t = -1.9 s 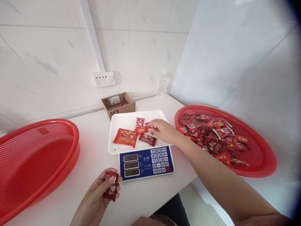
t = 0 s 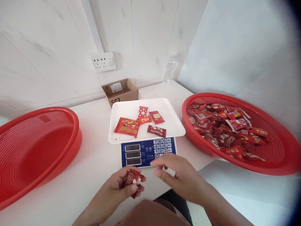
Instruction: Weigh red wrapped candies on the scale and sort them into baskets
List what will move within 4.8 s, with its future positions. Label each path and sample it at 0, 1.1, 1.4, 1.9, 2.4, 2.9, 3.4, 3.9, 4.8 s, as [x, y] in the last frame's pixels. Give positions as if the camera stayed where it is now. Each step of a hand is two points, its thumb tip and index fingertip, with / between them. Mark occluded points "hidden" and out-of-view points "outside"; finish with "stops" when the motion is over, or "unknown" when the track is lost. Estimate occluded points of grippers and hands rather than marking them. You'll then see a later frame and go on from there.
dark red candy with white lettering: [134, 181] [133, 183] [129, 180] [133, 183] [132, 183] [131, 183] [142, 180] [201, 134] [218, 150]
dark red candy with round white label: [157, 131] [156, 131] [153, 128] [176, 134] [165, 136] [149, 132] [145, 132] stops
small orange-red candy: [145, 120] [145, 120] [145, 120] [145, 120] [145, 120] [145, 120] [145, 120] [145, 120] [152, 129]
left hand: [139, 183]/[140, 173] [138, 180]/[137, 167] [133, 179]/[135, 169] [138, 186]/[141, 176] [137, 185]/[141, 177] [138, 185]/[140, 176] [146, 189]/[145, 175] [73, 155]/[65, 143] [148, 135]/[144, 140]
right hand: [154, 169]/[150, 167] [155, 144]/[151, 136] [156, 138]/[150, 132] [174, 135]/[175, 133] [162, 138]/[163, 134] [151, 141]/[149, 129] [145, 182]/[135, 171] [206, 137]/[207, 127] [217, 145]/[214, 141]

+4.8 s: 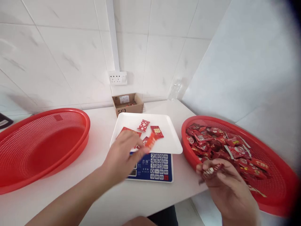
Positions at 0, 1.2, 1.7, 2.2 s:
large red and gold snack packet: [130, 132] [130, 132] [129, 127] [96, 131]
small orange-red candy: [151, 141] [206, 151] hidden hidden
left hand: [146, 146]/[142, 150] [110, 139]/[107, 130] [129, 132]/[130, 119] [146, 128]/[145, 121]
right hand: [209, 166]/[207, 162] [203, 148]/[205, 154] unknown

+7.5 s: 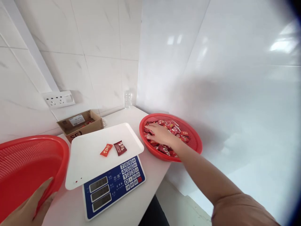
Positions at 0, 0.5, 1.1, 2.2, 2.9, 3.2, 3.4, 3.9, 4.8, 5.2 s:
maroon candy with white print: hidden hidden [121, 137] [91, 162] [92, 170] [104, 163] stops
square red candy packet: hidden hidden hidden [109, 160] [104, 156] [108, 151] stops
small dark red and white candy: hidden hidden hidden hidden hidden hidden hidden hidden [96, 149] [84, 155]
right hand: [148, 138]/[144, 128] [166, 134]/[163, 127] [113, 142]/[117, 139] [109, 157]/[106, 151] [94, 170]/[91, 168] [115, 157]/[112, 153] [143, 144]/[140, 140] [162, 150]/[160, 149] [104, 138]/[103, 140] [137, 141]/[135, 137]

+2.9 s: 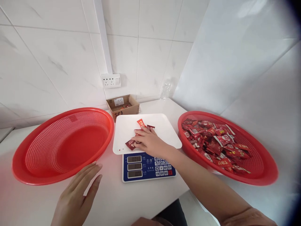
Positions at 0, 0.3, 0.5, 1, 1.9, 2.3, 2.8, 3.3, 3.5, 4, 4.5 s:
maroon candy with white print: [132, 144] [142, 143] [142, 143] [142, 143] [142, 143] [142, 143] [142, 143] [142, 143] [141, 145] [139, 144] hidden
square red candy packet: [141, 137] [145, 134] [145, 134] [145, 134] [145, 134] [145, 134] [145, 134] [145, 134] [147, 136] [148, 136] [145, 136]
small dark red and white candy: hidden hidden hidden hidden [143, 128] [135, 130] [135, 130] [135, 130] hidden hidden hidden
left hand: [99, 180]/[100, 167] [95, 181]/[98, 169] [94, 181]/[99, 170] [103, 181]/[108, 170] [104, 189]/[106, 176] [105, 186]/[108, 174] [119, 180]/[123, 173] [151, 154]/[151, 132] [151, 148]/[153, 132] [142, 138]/[147, 119] [101, 120]/[105, 115]
right hand: [135, 145]/[131, 143] [154, 141]/[150, 137] [185, 139]/[180, 134] [204, 153]/[201, 152] [144, 121]/[143, 123] [180, 134]/[176, 130] [192, 148]/[190, 142] [192, 147]/[188, 143] [192, 148]/[188, 143] [192, 148]/[188, 142] [192, 149]/[187, 140]

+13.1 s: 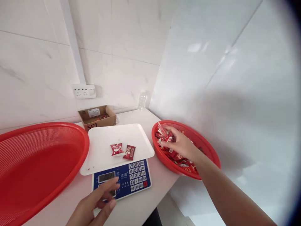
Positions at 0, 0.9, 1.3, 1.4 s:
small red and white candy: [161, 142] [130, 139] [128, 137] [128, 137]
large red packet with white edges: [164, 133] [105, 197] [103, 196] [107, 193]
left hand: [116, 198]/[118, 175] [108, 194]/[111, 185] [107, 201]/[110, 189] [109, 198]/[112, 188]
right hand: [160, 143]/[160, 130] [132, 145]/[130, 136] [124, 156]/[119, 147] [123, 153]/[118, 145]

